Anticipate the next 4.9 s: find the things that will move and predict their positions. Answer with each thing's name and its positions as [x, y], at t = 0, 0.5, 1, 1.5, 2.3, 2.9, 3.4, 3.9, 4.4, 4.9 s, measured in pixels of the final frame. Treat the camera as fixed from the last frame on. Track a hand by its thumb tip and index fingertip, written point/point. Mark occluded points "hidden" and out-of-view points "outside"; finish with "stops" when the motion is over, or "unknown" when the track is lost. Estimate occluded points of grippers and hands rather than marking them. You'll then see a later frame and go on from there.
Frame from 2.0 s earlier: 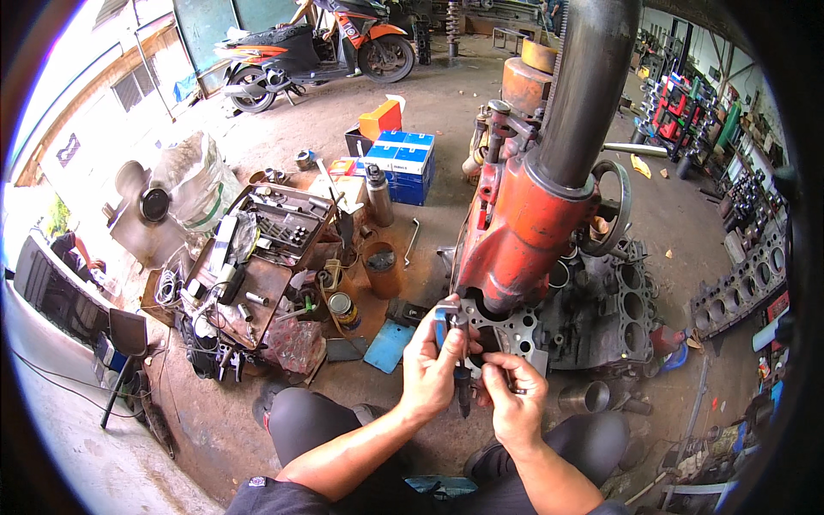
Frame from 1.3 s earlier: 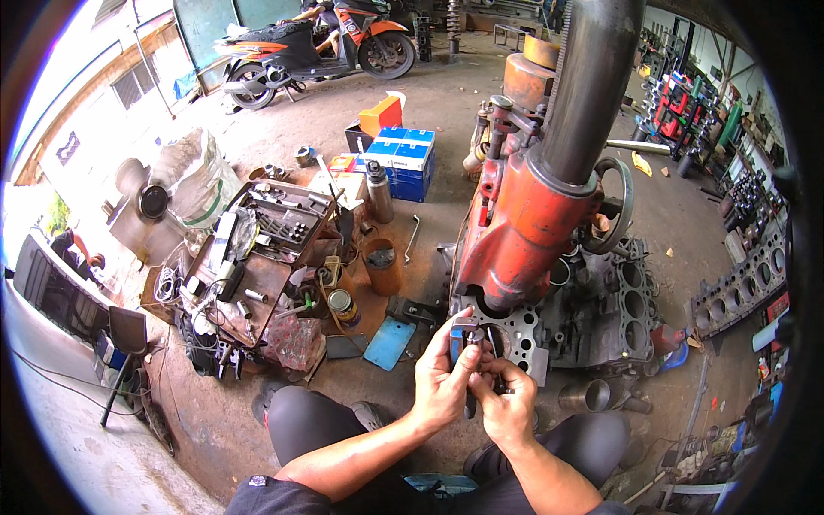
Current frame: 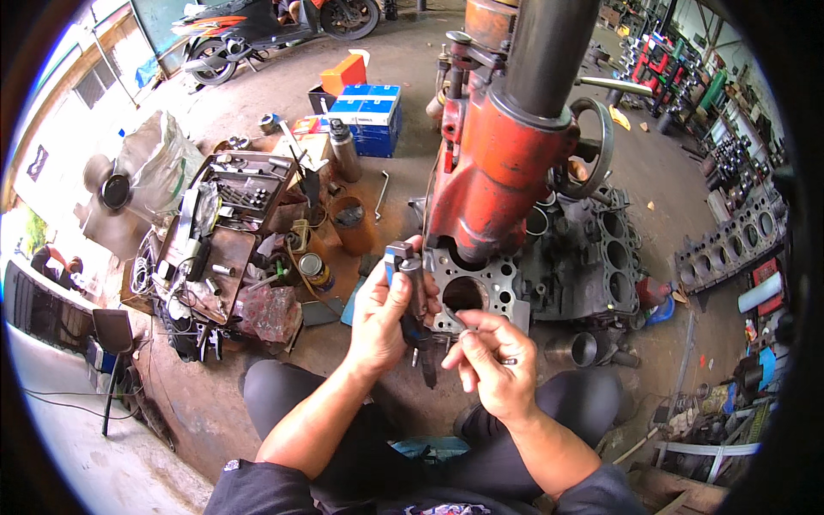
blue and steel setting micrometer: [409, 306] [419, 321] [420, 340] [405, 321] [371, 310] [376, 314] [377, 304] [422, 300] [423, 308] [428, 308]
cylindrical steel cutter bit: [412, 274] [439, 321] [442, 342] [402, 287] [339, 250] [341, 247] [376, 268] [441, 302] [444, 309] [443, 290]
small hex key: [456, 319] [444, 355] [452, 375] [450, 350] [415, 356] [430, 342] [443, 329] [456, 340] [456, 345] [464, 335]
left hand: [401, 276]/[413, 240] [444, 352]/[443, 277] [446, 378]/[448, 291] [379, 290]/[413, 240] [310, 239]/[353, 212] [305, 236]/[356, 209] [355, 267]/[385, 226] [442, 320]/[443, 261] [447, 331]/[446, 264] [442, 296]/[426, 259]
right hand: [466, 338]/[461, 318] [445, 369]/[446, 351] [449, 383]/[444, 366] [460, 364]/[448, 346] [418, 378]/[413, 387] [425, 370]/[402, 391] [451, 344]/[445, 326] [456, 349]/[448, 343] [454, 354]/[450, 345] [436, 343]/[447, 329]

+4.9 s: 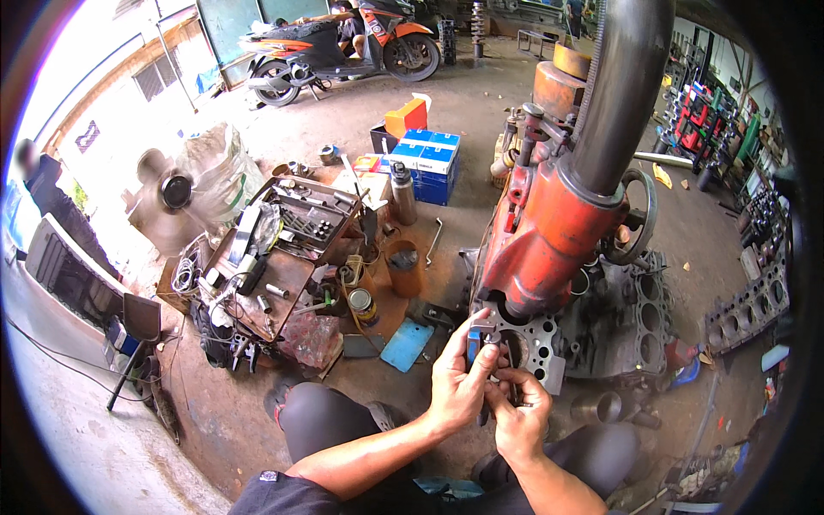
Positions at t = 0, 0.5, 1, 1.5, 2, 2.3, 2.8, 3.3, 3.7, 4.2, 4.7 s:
blue and steel setting micrometer: [479, 355] [483, 359] [482, 358] [481, 362] [469, 364] [473, 352] [474, 365] [442, 357] [440, 360] stops
cylindrical steel cutter bit: [494, 340] [498, 347] [498, 348] [497, 350] [470, 331] [486, 356] [492, 373] [426, 302] [421, 298] stops
small hex key: [506, 382] [510, 388] [510, 389] [510, 391] [485, 376] [485, 389] [491, 401] [481, 387] [464, 395] [441, 405] [438, 406]
left hand: [494, 346]/[483, 310] [499, 354]/[486, 317] [500, 359]/[490, 320] [499, 357]/[487, 318] [457, 320]/[478, 294] [489, 374]/[490, 320] [491, 396]/[494, 331] [402, 283]/[435, 262] [388, 278]/[437, 263] stops
right hand: [480, 388]/[491, 376] [485, 385]/[491, 380] [483, 388]/[490, 382] [482, 388]/[488, 380] [495, 390]/[486, 379] [489, 404]/[486, 391] [501, 404]/[487, 395] [457, 413]/[459, 412] [473, 409]/[451, 423] [478, 411]/[446, 433] [472, 414]/[441, 435]

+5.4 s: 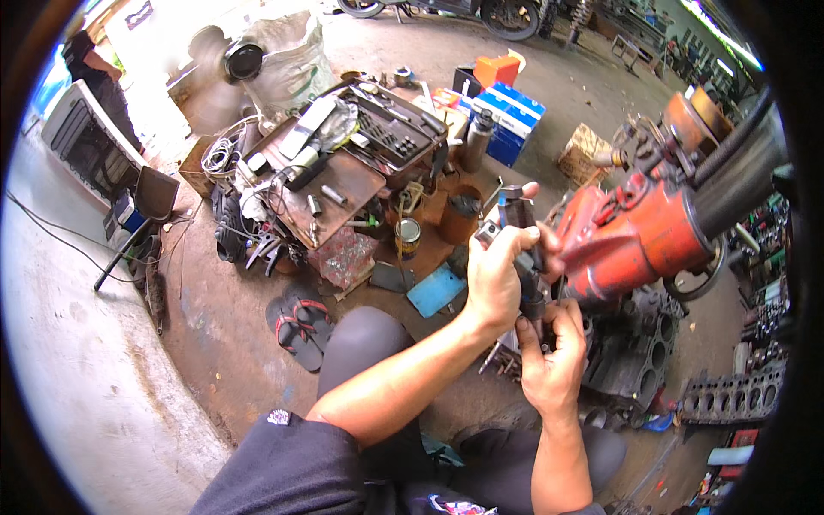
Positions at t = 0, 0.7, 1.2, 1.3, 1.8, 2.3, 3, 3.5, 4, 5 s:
blue and steel setting micrometer: [530, 286] [394, 113] [402, 117] stops
cylindrical steel cutter bit: [518, 219] [433, 247] [426, 236] [423, 228] [537, 353] [636, 431] hidden hidden hidden [636, 446]
yellow-handled screwdriver: hidden hidden hidden hidden hidden [648, 240] [648, 240] [650, 242] [643, 239] [651, 410]
left hand: [527, 226]/[522, 184] [481, 207]/[443, 136] [476, 202]/[449, 140] [475, 193]/[463, 157] [533, 363]/[557, 316] [462, 397]/[473, 353] [454, 344]/[435, 290] [452, 318]/[442, 268] [449, 314]/[441, 272] [585, 409]/[628, 383]
right hand: [520, 323]/[536, 325] [410, 121]/[426, 118] [356, 164]/[342, 158] [353, 179]/[335, 160] [528, 383]/[567, 348] [624, 435]/[630, 429] [630, 260]/[628, 263] [634, 253]/[630, 251] [626, 246]/[625, 247] [623, 449]/[619, 434]

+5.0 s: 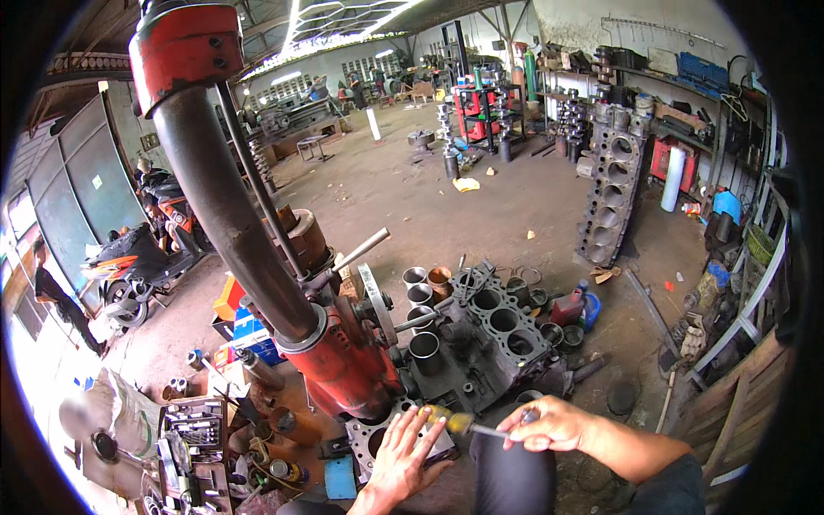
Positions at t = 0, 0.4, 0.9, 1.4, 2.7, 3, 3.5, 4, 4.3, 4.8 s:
cylindrical steel cutter bit: [529, 416] [478, 449] [391, 489] [392, 499] [403, 411] [399, 422] [400, 427] [406, 421] [395, 417] hidden
yellow-handled screwdriver: [461, 422] [403, 478] [349, 500] [325, 508] [184, 379] hidden hidden hidden hidden hidden
left hand: [446, 459]/[439, 420] [406, 489]/[406, 487] [398, 497]/[394, 484] [382, 505]/[365, 512] [211, 416]/[193, 413] [147, 229]/[139, 226] [301, 219]/[285, 208] [295, 222]/[284, 204] [288, 222]/[281, 199] [195, 238]/[185, 200]
right hand: [515, 435]/[501, 432] [467, 460]/[459, 453] [394, 508]/[383, 469] [390, 514]/[390, 498] [403, 420]/[411, 410] [401, 429]/[405, 418] [404, 434]/[408, 425] [409, 426]/[413, 417] [404, 423]/[407, 415] [383, 425]/[390, 419]

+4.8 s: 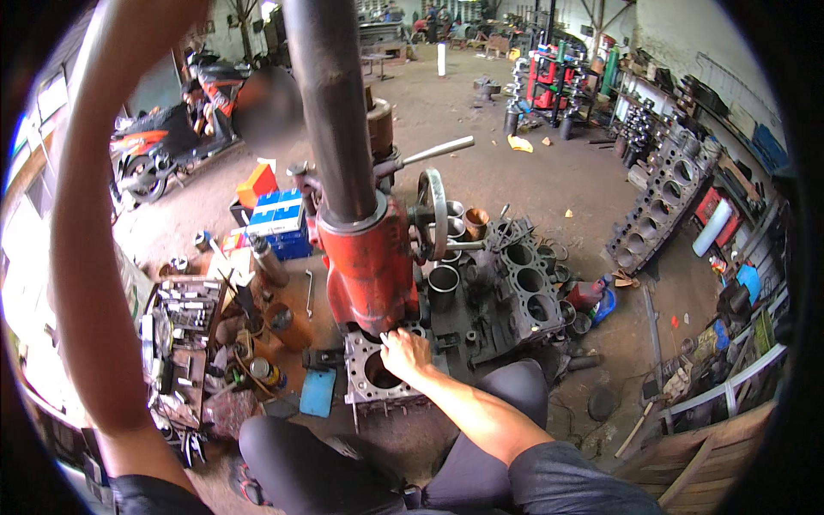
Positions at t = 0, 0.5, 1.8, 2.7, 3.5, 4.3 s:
yellow-handled screwdriver: hidden [330, 381] [345, 359] [350, 366] [348, 375] [353, 370]
left hand: [287, 63]/[288, 23] [325, 389]/[311, 380] [340, 369]/[327, 368] [338, 363]/[333, 378] stops
right hand: [384, 347]/[393, 343] [392, 341]/[400, 337] [393, 336]/[403, 328] [394, 338]/[402, 328] [395, 343]/[403, 334] [392, 338]/[396, 326]

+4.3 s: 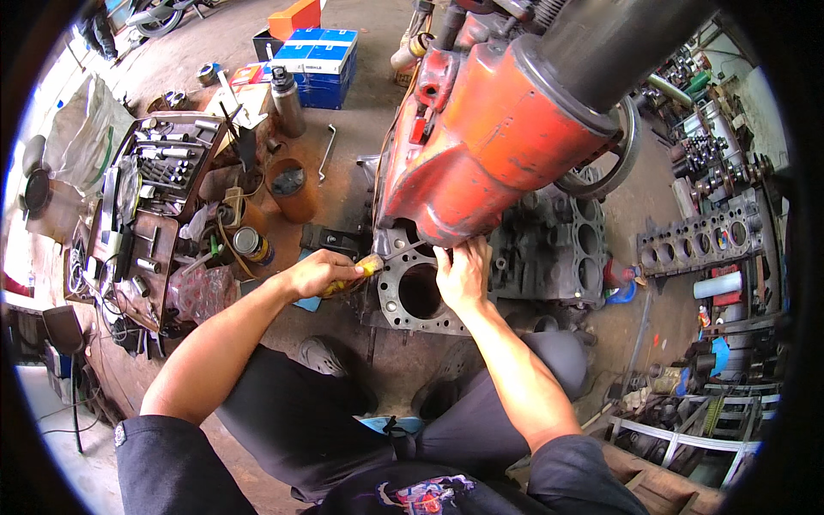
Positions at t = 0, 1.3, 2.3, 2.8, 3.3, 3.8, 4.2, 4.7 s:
yellow-handled screwdriver: [366, 267] [368, 259] [146, 292] [150, 299] stops
metal handwheel with crank handle: [600, 145] [600, 145] [600, 145] [600, 145] [589, 139] [554, 138] [557, 136] [558, 143]
left hand: [362, 269]/[354, 285] [375, 272]/[350, 274] [153, 274]/[128, 267] unknown
right hand: [438, 248]/[447, 235] [438, 253]/[447, 235] [622, 293]/[611, 277] [695, 88]/[670, 57] [603, 177]/[611, 184] [575, 114]/[576, 119] [581, 120]/[584, 118] [567, 128]/[567, 129]

